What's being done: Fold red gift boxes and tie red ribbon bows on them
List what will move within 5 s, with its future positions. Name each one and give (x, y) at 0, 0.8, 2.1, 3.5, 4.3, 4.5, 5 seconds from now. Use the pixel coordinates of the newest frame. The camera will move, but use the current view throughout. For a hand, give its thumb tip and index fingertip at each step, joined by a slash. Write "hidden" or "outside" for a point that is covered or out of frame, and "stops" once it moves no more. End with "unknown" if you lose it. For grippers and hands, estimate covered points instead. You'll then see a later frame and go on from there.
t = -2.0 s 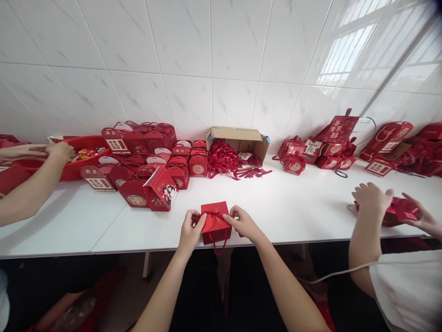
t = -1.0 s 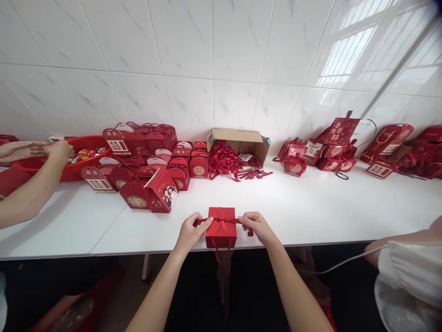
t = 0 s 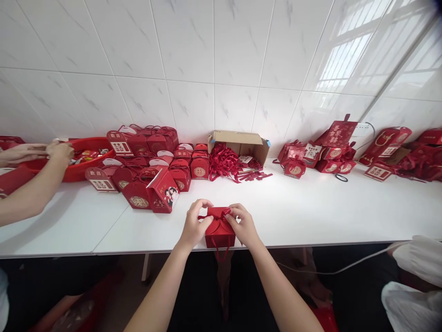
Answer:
red gift box with cord handle: (220, 229) (221, 232) (220, 232) (222, 238) (220, 236) stops
red satin ribbon: (220, 216) (220, 215) (221, 218) (225, 224) (219, 229) stops
left hand: (211, 215)/(213, 209) (221, 210)/(218, 212) (218, 218)/(215, 219) (218, 222)/(224, 223) (215, 218)/(221, 221) (215, 216)/(221, 220) (212, 215)/(217, 218)
right hand: (226, 213)/(222, 215) (223, 219)/(216, 223) (225, 219)/(219, 219) (232, 228)/(228, 225) (229, 223)/(215, 224) (228, 226)/(216, 226) (224, 236)/(223, 239)

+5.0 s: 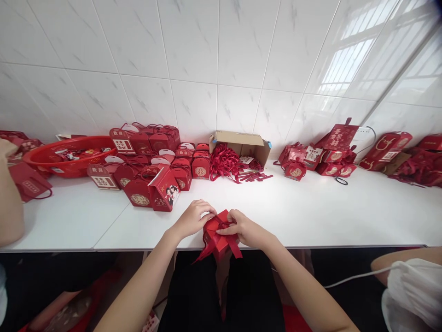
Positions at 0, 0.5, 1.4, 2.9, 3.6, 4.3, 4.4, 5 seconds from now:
red gift box with cord handle: (220, 234) (220, 234) (220, 237) (222, 238) (223, 239) (223, 244) stops
red satin ribbon: (217, 228) (219, 230) (221, 232) (227, 225) (228, 224) stops
left hand: (213, 214)/(218, 218) (219, 218)/(218, 226) (224, 222)/(221, 224) (227, 228)/(221, 225) (226, 222)/(224, 224) (229, 228)/(226, 233) (229, 230)/(224, 235) (227, 229)/(223, 232)
right hand: (225, 236)/(224, 238) (229, 232)/(218, 237) (232, 227)/(219, 236) (237, 218)/(237, 219) (238, 219)/(240, 225) (236, 218)/(239, 226) (236, 218)/(238, 225) (239, 230)/(232, 221)

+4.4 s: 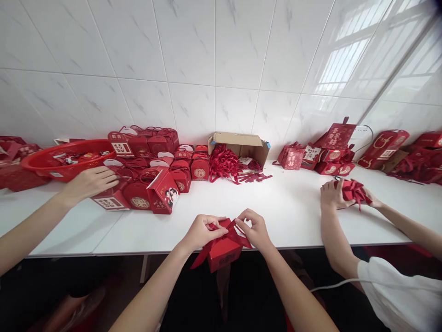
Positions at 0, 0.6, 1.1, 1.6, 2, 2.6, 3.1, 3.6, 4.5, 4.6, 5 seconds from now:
red gift box with cord handle: (224, 246) (223, 248) (222, 248) (222, 248) (223, 248) (225, 249) (226, 249) (226, 249) (281, 196) (299, 186) (314, 168)
red satin ribbon: (230, 230) (229, 229) (229, 234) (229, 230) (231, 229) (230, 229) (231, 229) (233, 231) (285, 188) (303, 178) hidden
left hand: (228, 231)/(223, 236) (226, 230)/(222, 234) (226, 234)/(225, 235) (226, 234)/(224, 235) (228, 232)/(226, 235) (230, 232)/(222, 236) (230, 232)/(222, 236) (229, 231)/(224, 235) (183, 206)/(165, 199) unknown
right hand: (236, 219)/(237, 226) (239, 231)/(231, 222) (236, 235)/(237, 231) (233, 226)/(232, 225) (230, 217)/(233, 220) (236, 219)/(239, 228) (235, 217)/(241, 227) (236, 217)/(246, 227) (268, 217)/(292, 206) (273, 216)/(290, 206) (269, 220)/(276, 210)

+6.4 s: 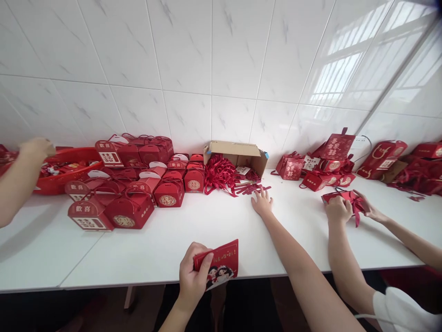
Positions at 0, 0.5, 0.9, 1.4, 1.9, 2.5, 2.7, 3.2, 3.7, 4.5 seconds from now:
red gift box with couple picture: (219, 264) (211, 238) (211, 237) (209, 238) (209, 238) (209, 238) (209, 235) (219, 253) (228, 260) (226, 264)
short red handle strap: (258, 189) (260, 211) (260, 253) outside outside outside outside (243, 321) (234, 269) (225, 265)
left hand: (210, 253)/(210, 259) (203, 227)/(203, 230) (202, 229)/(181, 216) (238, 329)/(250, 321) outside (209, 270)/(201, 255) (205, 233)/(189, 222) (213, 242)/(203, 238) (218, 253)/(210, 245) (219, 252)/(219, 248)
right hand: (254, 198)/(255, 191) (250, 228)/(251, 217) (261, 277)/(252, 268) outside outside outside outside (249, 313)/(246, 321) (236, 264)/(232, 268) (232, 256)/(228, 256)

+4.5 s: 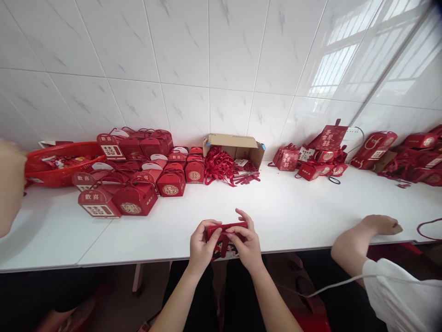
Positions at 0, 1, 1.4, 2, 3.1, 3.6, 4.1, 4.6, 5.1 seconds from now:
red gift box with couple picture: (225, 239) (231, 248) (228, 255) (231, 254) (227, 261) (223, 265) (220, 268) (219, 281) (217, 287)
short red handle strap: (224, 240) (200, 246) (210, 235) (216, 257) (216, 267) (216, 267) (219, 268) (217, 260) (214, 262)
left hand: (219, 229)/(219, 227) (201, 247)/(203, 249) (210, 239)/(211, 225) (217, 254)/(224, 248) (217, 270)/(224, 259) (216, 268)/(215, 252) (213, 269)/(218, 253) (216, 266)/(214, 254) (214, 268)/(210, 260)
right hand: (230, 232)/(227, 232) (233, 243)/(239, 240) (227, 263)/(234, 258) (231, 260)/(238, 257) (231, 267)/(240, 271) (230, 271)/(239, 272) (227, 270)/(220, 264) (229, 267)/(224, 264) (223, 271)/(221, 265)

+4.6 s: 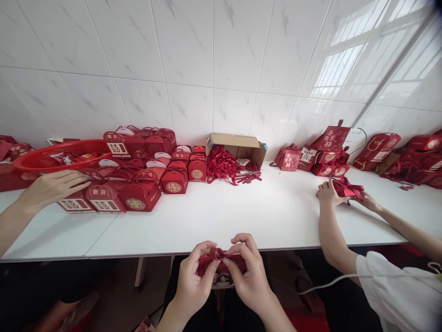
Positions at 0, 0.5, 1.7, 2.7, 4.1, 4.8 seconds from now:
red gift box with couple picture: (222, 270) (221, 273) (230, 231) (296, 164) stops
short red handle strap: (219, 254) (216, 255) (226, 211) hidden hidden hidden
red gift box with gold emblem: (139, 196) (139, 196) (139, 196) (145, 193) (223, 223) (225, 223)
red satin ribbon: hidden hidden hidden hidden (272, 237) (257, 232)
left hand: (218, 259)/(216, 248) (217, 261)/(212, 253) (204, 245)/(189, 231) (154, 196)/(136, 192) (212, 209)/(219, 205) (219, 229)/(219, 211)
right hand: (231, 260)/(226, 257) (224, 263)/(223, 258) (230, 249)/(239, 221) (261, 217)/(265, 210) (321, 201)/(313, 203) (239, 209)/(240, 207)

